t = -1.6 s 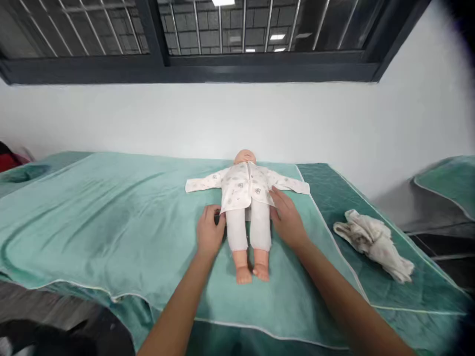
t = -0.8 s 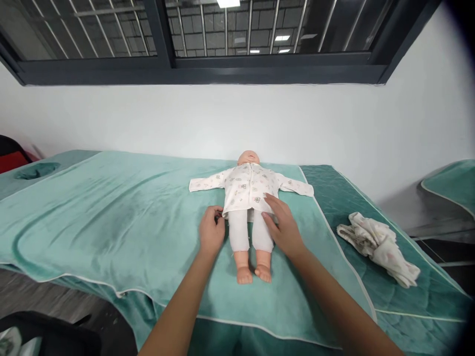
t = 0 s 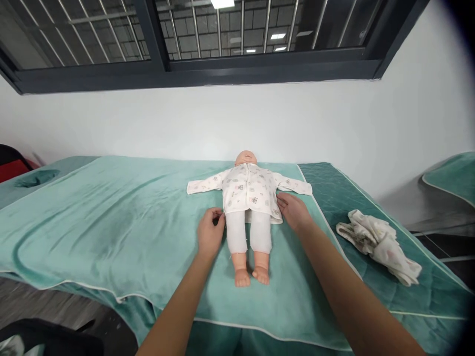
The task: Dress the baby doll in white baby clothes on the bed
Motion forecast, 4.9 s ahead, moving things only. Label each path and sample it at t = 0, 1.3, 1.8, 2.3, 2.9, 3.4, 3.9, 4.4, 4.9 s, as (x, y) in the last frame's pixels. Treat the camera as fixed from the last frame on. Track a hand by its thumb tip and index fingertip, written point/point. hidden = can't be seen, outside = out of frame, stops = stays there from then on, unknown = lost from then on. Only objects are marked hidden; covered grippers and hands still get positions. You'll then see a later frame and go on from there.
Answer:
baby doll: (248, 205) (247, 201) (254, 186) (253, 184) stops
white patterned baby shirt: (249, 189) (247, 185) (254, 174) stops
left hand: (223, 215)/(222, 212) (229, 187)/(235, 185) (237, 177)/(242, 175) (238, 175)/(243, 174) (233, 179)/(234, 182) (218, 181)/(212, 178) (214, 183)/(207, 179) (246, 188)/(246, 179) (246, 185)/(245, 186)
right hand: (278, 194)/(279, 194) (269, 185)/(268, 194) (278, 179)/(271, 173) (279, 178)/(267, 177) (303, 182)/(302, 178) (310, 188)/(313, 184) (312, 184)/(317, 180) (263, 199)/(265, 183) (265, 196)/(264, 194)

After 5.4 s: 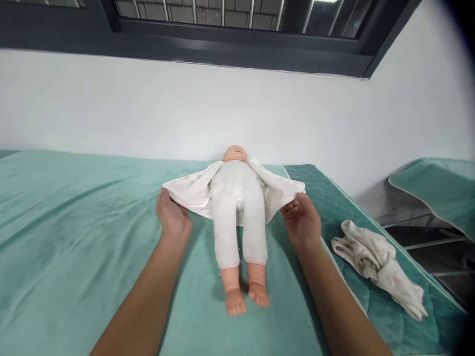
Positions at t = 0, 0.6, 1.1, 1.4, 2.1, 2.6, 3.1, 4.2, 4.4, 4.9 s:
white patterned baby shirt: (237, 185) (238, 187) (238, 186) (242, 195) stops
white patterned baby pants: (378, 262) (378, 262) (378, 262) (378, 262) (378, 262) (389, 250) hidden hidden hidden outside
left hand: (166, 185)/(172, 189) (206, 191)/(200, 185) (202, 210)/(209, 191) (201, 209)/(207, 189) (200, 234)/(202, 222) (189, 257)/(191, 241) unknown
right hand: (297, 195)/(298, 201) (301, 202)/(311, 203) (278, 214)/(276, 201) (285, 216)/(276, 203) (343, 275)/(332, 256) (401, 274)/(395, 265) unknown

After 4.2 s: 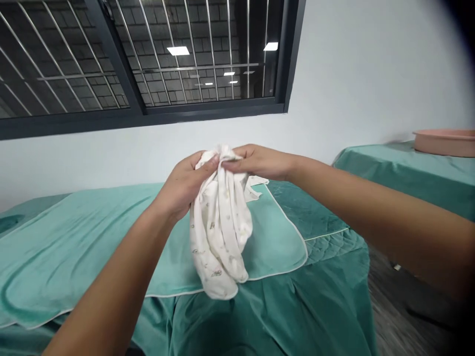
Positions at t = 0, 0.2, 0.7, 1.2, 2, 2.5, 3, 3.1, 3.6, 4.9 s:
white patterned baby pants: (220, 220) (231, 219) (231, 215) (231, 226) (233, 236) (232, 238) (232, 233) (231, 232) (232, 220) (226, 211)
left hand: (223, 163)/(226, 165) (230, 194)/(234, 187) (233, 205)/(231, 213) (223, 194)/(232, 192) (238, 217)/(239, 217) (242, 217)/(242, 218) (240, 216)/(243, 209) (237, 213)/(240, 207) (232, 192)/(233, 189) (227, 192)/(227, 193)
right hand: (226, 167)/(229, 174) (234, 153)/(227, 167) (234, 177)/(229, 183) (232, 216)/(226, 217) (240, 219)/(243, 224) (240, 214)/(240, 218) (249, 205)/(246, 203) (249, 204)/(246, 200) (246, 191)/(244, 187) (225, 184)/(225, 187)

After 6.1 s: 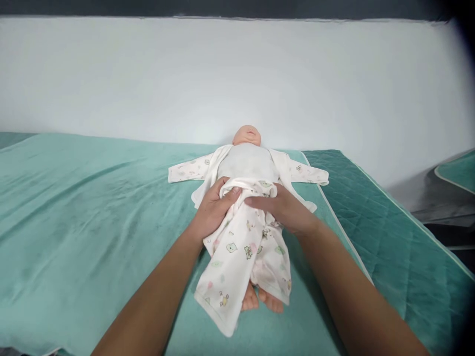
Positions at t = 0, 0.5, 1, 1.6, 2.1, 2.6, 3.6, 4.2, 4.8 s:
white patterned baby pants: (246, 243) (254, 237) (255, 237) (257, 237) (258, 273) (272, 295) (258, 291) (245, 264) (247, 276)
left hand: (242, 188)/(241, 190) (252, 199)/(245, 189) (250, 201)/(246, 190) (248, 199)/(244, 195) (247, 267)/(250, 257) (274, 350)/(260, 320) (239, 324)/(234, 306) (211, 243)/(212, 231) (214, 308)/(211, 301)
right hand: (248, 203)/(239, 189) (252, 187)/(244, 179) (250, 200)/(242, 189) (248, 199)/(242, 190) (248, 226)/(243, 222) (260, 251)/(251, 252) (256, 253)/(252, 250) (245, 255)/(242, 241) (247, 261)/(246, 245)

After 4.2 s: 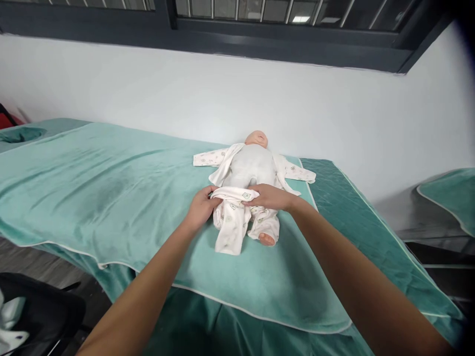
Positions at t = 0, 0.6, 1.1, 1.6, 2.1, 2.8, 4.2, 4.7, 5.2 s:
white patterned baby pants: (243, 216) (243, 221) (248, 215) (245, 212) (246, 212) (249, 210) (250, 208) (248, 209) (247, 202)
left hand: (222, 200)/(223, 194) (222, 229)/(219, 232) (232, 217)/(229, 223) (219, 195)/(217, 194) (223, 183)/(224, 180) (227, 197)/(224, 208) (233, 168)/(233, 168) (247, 187)/(248, 188) (242, 172)/(237, 176)
right hand: (244, 206)/(242, 202) (245, 210)/(245, 205) (248, 201)/(242, 197) (249, 204)/(243, 199) (247, 200)/(246, 197) (247, 189)/(247, 191) (256, 179)/(257, 183) (252, 197)/(256, 193) (253, 177)/(261, 180)

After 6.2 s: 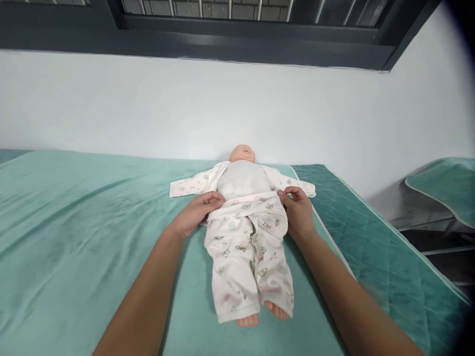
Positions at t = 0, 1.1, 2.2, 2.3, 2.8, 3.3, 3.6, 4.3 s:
left hand: (225, 202)/(224, 205) (218, 193)/(213, 196) (224, 212)/(223, 201) (225, 211)/(223, 201) (229, 209)/(232, 200) (227, 204)/(232, 190) (230, 203)/(231, 190) (223, 204)/(222, 192)
right hand: (278, 192)/(286, 193) (271, 202)/(274, 201) (272, 215)/(272, 206) (272, 215)/(273, 209) (266, 209)/(270, 203) (267, 200)/(271, 199) (267, 203)/(268, 197) (267, 203)/(270, 202)

